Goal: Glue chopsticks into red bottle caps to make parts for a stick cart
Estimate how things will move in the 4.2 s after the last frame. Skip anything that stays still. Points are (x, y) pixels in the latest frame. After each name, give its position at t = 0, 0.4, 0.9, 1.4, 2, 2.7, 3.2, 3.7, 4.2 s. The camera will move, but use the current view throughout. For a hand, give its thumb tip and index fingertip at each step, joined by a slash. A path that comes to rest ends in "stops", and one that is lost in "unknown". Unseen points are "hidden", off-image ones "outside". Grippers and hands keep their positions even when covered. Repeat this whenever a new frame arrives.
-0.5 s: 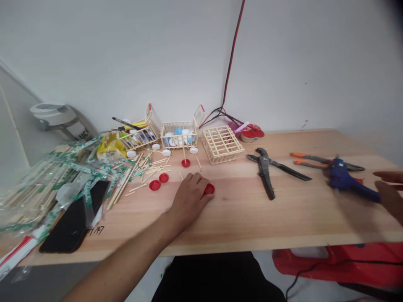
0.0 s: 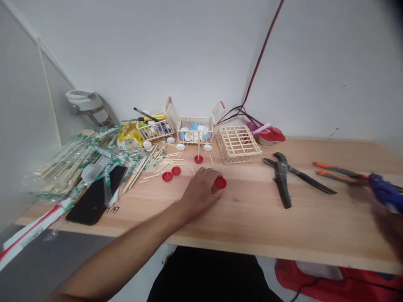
red bottle cap: (220, 183) (217, 186) (206, 170) stops
blue hot glue gun: (324, 181) (288, 172) (253, 163) (250, 172) stops
left hand: (221, 189)/(223, 182) (218, 191)/(221, 185) (210, 177)/(210, 168) (214, 175)/(211, 164) stops

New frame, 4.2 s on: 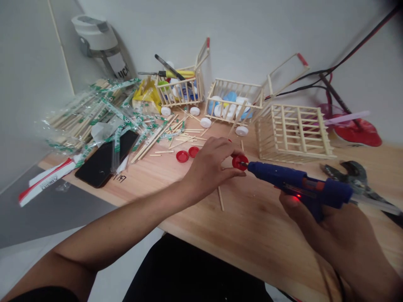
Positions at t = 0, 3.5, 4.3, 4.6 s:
red bottle cap: (240, 162) (233, 173) stops
blue hot glue gun: (305, 185) (283, 185) stops
left hand: (246, 173)/(246, 159) (237, 176)/(232, 171) stops
right hand: (281, 194)/(281, 193) (271, 196)/(274, 202) (267, 196)/(274, 204) (269, 195)/(270, 195)

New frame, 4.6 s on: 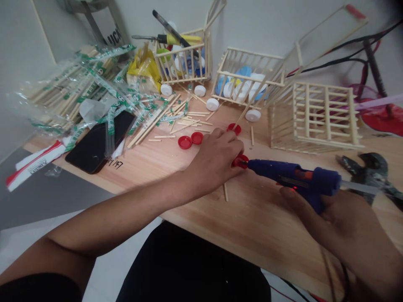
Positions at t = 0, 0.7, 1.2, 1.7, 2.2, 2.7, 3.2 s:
right hand: (284, 187)/(281, 187) (285, 188)/(285, 195) (285, 189)/(283, 191) (285, 190)/(282, 188) (283, 190)/(280, 186) (283, 189)/(278, 183) unknown

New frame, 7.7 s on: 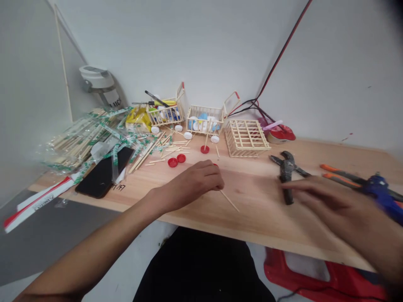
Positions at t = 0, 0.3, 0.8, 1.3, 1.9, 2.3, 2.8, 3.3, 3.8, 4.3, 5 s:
wooden chopstick: (228, 199) (219, 179) (230, 166) (231, 155) (233, 151) (232, 151) (231, 151) (230, 151) (228, 153) stops
left hand: (220, 186)/(220, 191) (217, 174)/(223, 169) (210, 143)/(213, 143) (215, 173)/(215, 162) (217, 170)/(214, 169) stops
right hand: (293, 196)/(286, 186) (224, 193)/(227, 200) (224, 171)/(225, 178) (224, 159)/(225, 161) (221, 161)/(222, 161) (220, 162)/(221, 163) (219, 163)/(220, 163) (219, 163)/(220, 165) stops

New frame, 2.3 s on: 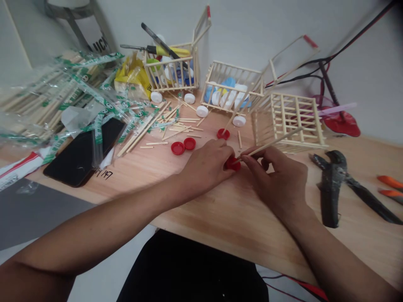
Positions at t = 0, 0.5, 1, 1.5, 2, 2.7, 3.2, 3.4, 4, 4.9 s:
wooden chopstick: (269, 144) (266, 144) (265, 144) (261, 146) (260, 145) (258, 143) (254, 148) stops
left hand: (236, 168)/(231, 165) (236, 168)/(231, 167) (237, 168)/(230, 167) (236, 169)/(229, 167) (235, 169)/(228, 167) (235, 170)/(230, 167) (208, 144)/(228, 141) (210, 140)/(230, 138) (206, 133)/(224, 135) (215, 112)/(215, 137)
right hand: (245, 158)/(245, 159) (243, 158)/(244, 158) (243, 158)/(243, 160) (242, 159)/(243, 160) (241, 158)/(242, 160) (240, 159)/(243, 163) (240, 159)/(241, 163) stops

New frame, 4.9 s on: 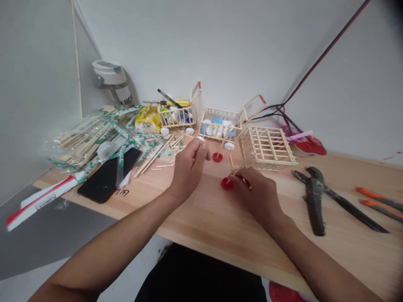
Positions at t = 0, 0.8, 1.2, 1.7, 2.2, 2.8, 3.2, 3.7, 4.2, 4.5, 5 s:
left hand: (207, 144)/(209, 159) (208, 146)/(208, 165) (209, 146)/(208, 165) (209, 145)/(207, 166) (209, 146)/(207, 166) (209, 146)/(208, 166) (209, 146)/(208, 166) (216, 165)/(221, 163) (233, 190)/(225, 183) (232, 187)/(224, 185) (233, 181)/(227, 177)

